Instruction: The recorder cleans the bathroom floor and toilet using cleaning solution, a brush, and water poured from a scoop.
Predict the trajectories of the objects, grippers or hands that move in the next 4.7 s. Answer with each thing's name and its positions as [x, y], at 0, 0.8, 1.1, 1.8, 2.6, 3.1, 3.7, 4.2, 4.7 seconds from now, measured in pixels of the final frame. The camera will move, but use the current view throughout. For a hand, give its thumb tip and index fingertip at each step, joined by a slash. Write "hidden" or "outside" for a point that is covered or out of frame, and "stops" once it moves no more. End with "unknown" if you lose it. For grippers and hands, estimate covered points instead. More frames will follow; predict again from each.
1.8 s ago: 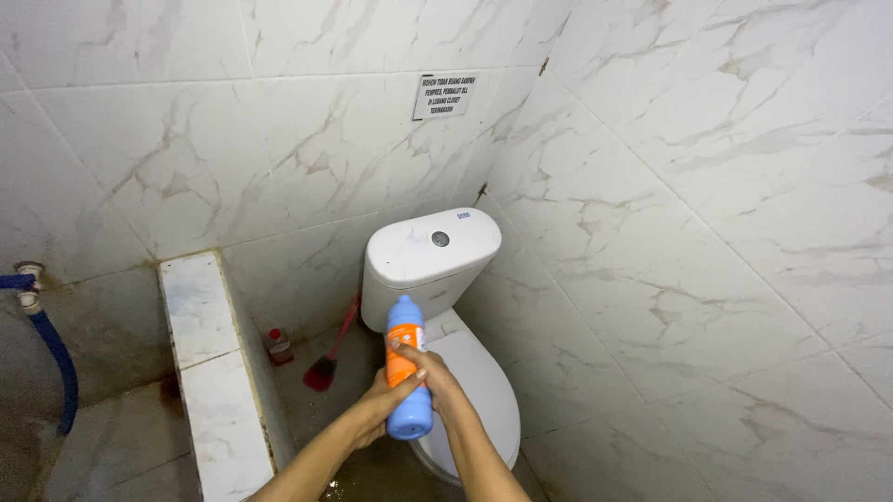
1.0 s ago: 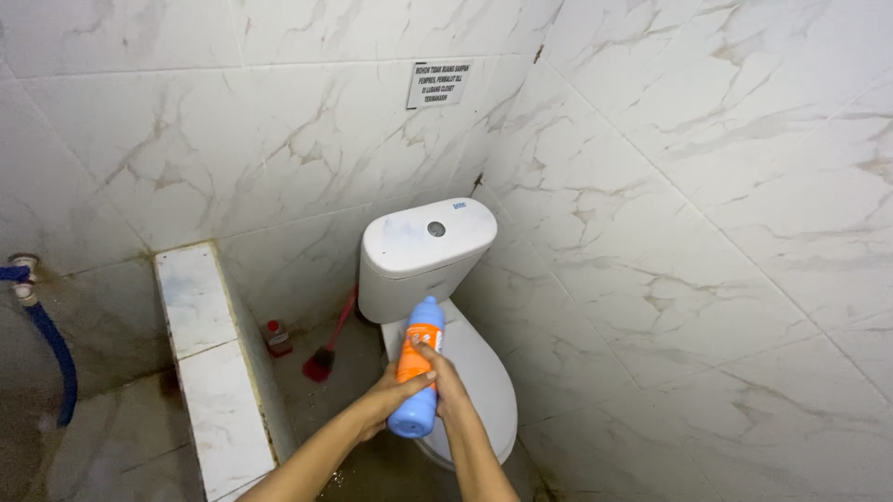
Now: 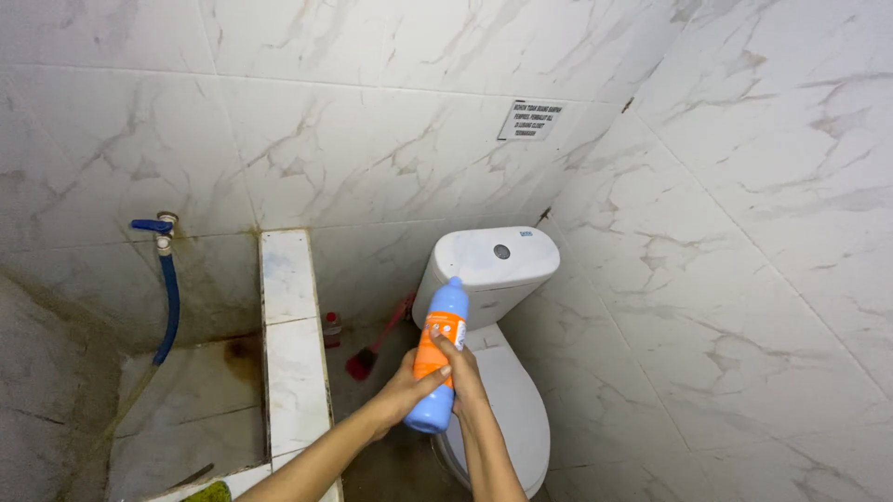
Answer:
blue cleaner bottle with orange label: [440, 354] [392, 392] [394, 409] [398, 423] [468, 352] [445, 367] [487, 373] [525, 419] [492, 448]
left hand: [446, 368]/[426, 350] [404, 391]/[379, 398] [410, 401]/[379, 415] [413, 415]/[383, 430] [477, 365]/[454, 345] [459, 386]/[437, 369] [493, 396]/[467, 369] [536, 426]/[514, 406] [509, 448]/[481, 438]
right hand: [436, 331]/[431, 336] [378, 370]/[373, 381] [382, 384]/[375, 400] [389, 400]/[383, 413] [474, 327]/[460, 331] [434, 353]/[433, 353] [493, 356]/[481, 353] [540, 392]/[521, 393] [503, 420]/[487, 422]

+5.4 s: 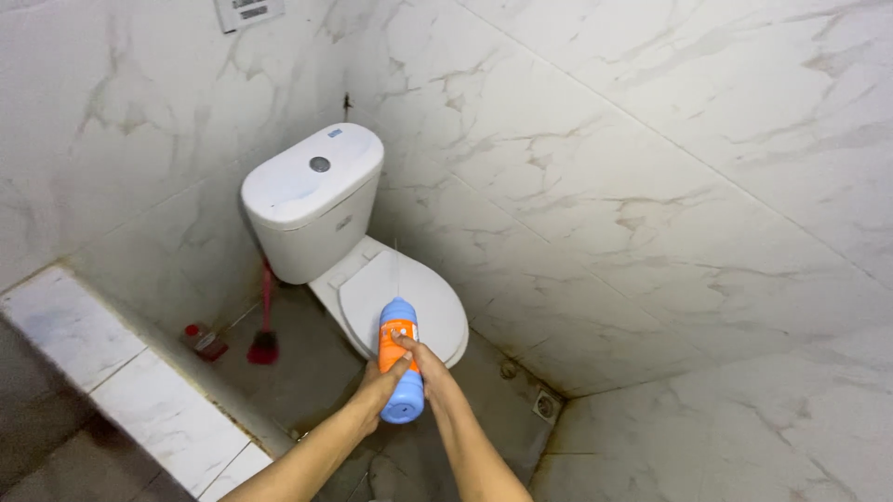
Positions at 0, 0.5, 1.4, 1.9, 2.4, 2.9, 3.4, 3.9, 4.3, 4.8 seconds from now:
blue cleaner bottle with orange label: [400, 360] [413, 373] [461, 400] [497, 442] [513, 444] [473, 425] [409, 442] [419, 402] [468, 380] [474, 386]
left hand: [408, 355]/[388, 350] [421, 365]/[403, 369] [472, 401]/[454, 394] [510, 445]/[485, 442] [529, 448]/[504, 444] [490, 467]/[450, 417] [421, 472]/[399, 440] [432, 428]/[406, 407] [482, 392]/[463, 384] [486, 389]/[472, 392]
right hand: [394, 333]/[386, 341] [409, 345]/[401, 353] [469, 372]/[456, 376] [495, 414]/[482, 420] [516, 418]/[501, 422] [469, 426]/[470, 401] [398, 427]/[396, 421] [405, 388]/[403, 384] [453, 365]/[449, 368] [456, 370]/[452, 380]

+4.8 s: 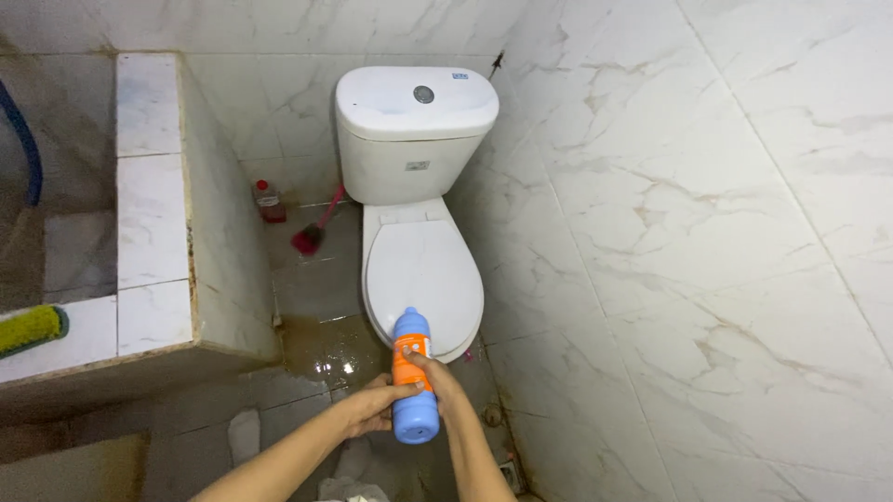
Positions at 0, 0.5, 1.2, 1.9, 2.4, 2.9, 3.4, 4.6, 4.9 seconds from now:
blue cleaner bottle with orange label: [413, 376] [420, 354] [426, 368] [408, 378] [429, 354] [452, 354] [466, 333] [479, 204] [465, 163]
white toilet lid: [423, 284] [423, 284] [423, 284] [423, 284] [423, 284] [423, 284] [430, 275] [424, 202] [429, 178]
left hand: [418, 386]/[409, 382] [434, 365]/[424, 358] [438, 378]/[433, 379] [419, 386]/[415, 392] [429, 380]/[415, 364] [417, 358]/[407, 331] [418, 321]/[389, 317] [400, 199]/[380, 199] [403, 163]/[383, 167]
right hand: [406, 350]/[399, 358] [416, 328]/[411, 341] [421, 347]/[415, 355] [404, 356]/[396, 366] [429, 335]/[429, 336] [449, 340]/[452, 341] [469, 318]/[471, 320] [471, 191]/[479, 190] [453, 153]/[463, 153]

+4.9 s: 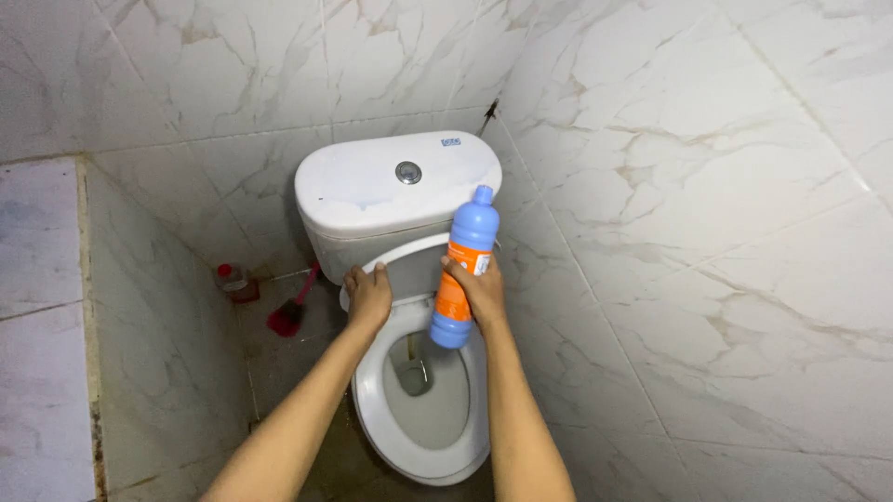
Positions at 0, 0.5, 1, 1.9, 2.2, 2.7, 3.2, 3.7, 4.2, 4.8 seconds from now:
blue cleaner bottle with orange label: [465, 269] [448, 391] [453, 458] outside outside outside outside outside outside outside
left hand: [379, 263]/[353, 265] [363, 243]/[344, 254] [441, 499]/[440, 490] outside outside outside outside outside outside outside
right hand: [446, 261]/[460, 251] [433, 364]/[441, 357] [437, 430]/[443, 432] outside outside outside outside outside outside outside

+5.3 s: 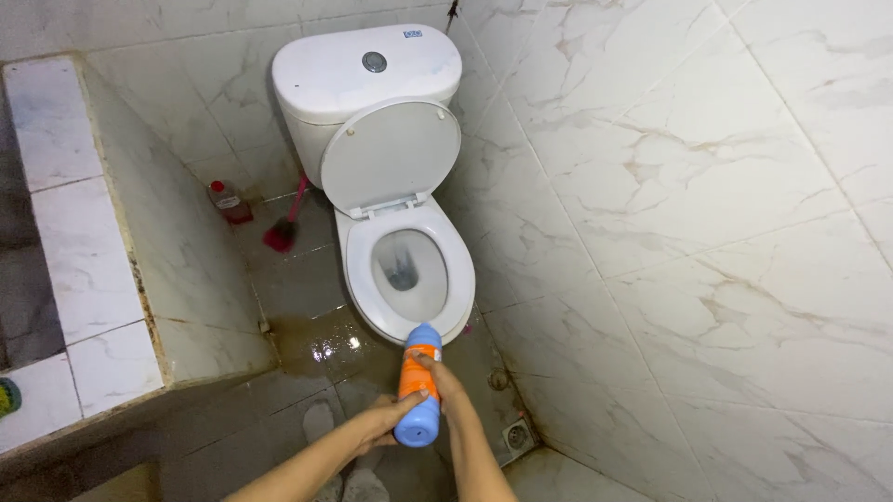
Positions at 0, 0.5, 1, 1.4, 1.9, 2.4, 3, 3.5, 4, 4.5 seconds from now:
blue cleaner bottle with orange label: [420, 385] [408, 394] [396, 372] [385, 332] [369, 326] [377, 311] [368, 315] [366, 282] [377, 281] [385, 286]
white toilet seat ring: [410, 275] [410, 275] [410, 275] [410, 275] [411, 263] [408, 269] [416, 254] [404, 181] [399, 171] [391, 172]
left hand: [423, 391]/[420, 409] [416, 392]/[416, 410] [403, 393]/[397, 397] [397, 364]/[380, 334] [378, 351]/[359, 325] [387, 336]/[369, 311] [384, 340]/[361, 317] [386, 309]/[356, 287] [395, 307]/[366, 285] [401, 315]/[377, 292]
right hand: [411, 352]/[408, 362] [401, 363]/[395, 369] [387, 345]/[385, 353] [404, 331]/[404, 314] [434, 307]/[441, 315] [445, 313]/[445, 317] [455, 281]/[478, 280] [439, 156]/[452, 155] [421, 127]/[436, 114] [409, 215]/[429, 205]

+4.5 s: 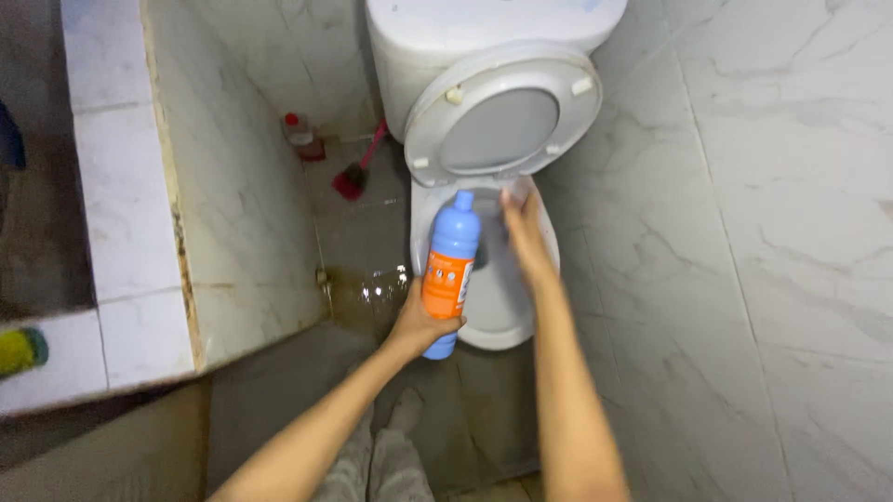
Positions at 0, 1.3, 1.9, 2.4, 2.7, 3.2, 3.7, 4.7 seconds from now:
blue cleaner bottle with orange label: [449, 275] [484, 441] [438, 417] [486, 445] [490, 438] [379, 437] [330, 461] outside
left hand: [462, 318]/[438, 280] [510, 453]/[497, 449] [462, 424]/[453, 429] [516, 454]/[500, 451] [511, 464]/[498, 445] [396, 449]/[399, 445] [343, 468]/[357, 463] outside
right hand: [505, 192]/[529, 180] [485, 403]/[478, 404] [432, 382]/[431, 385] [486, 405]/[476, 410] [493, 414]/[484, 406] [356, 415]/[364, 413] [310, 433]/[312, 433] outside

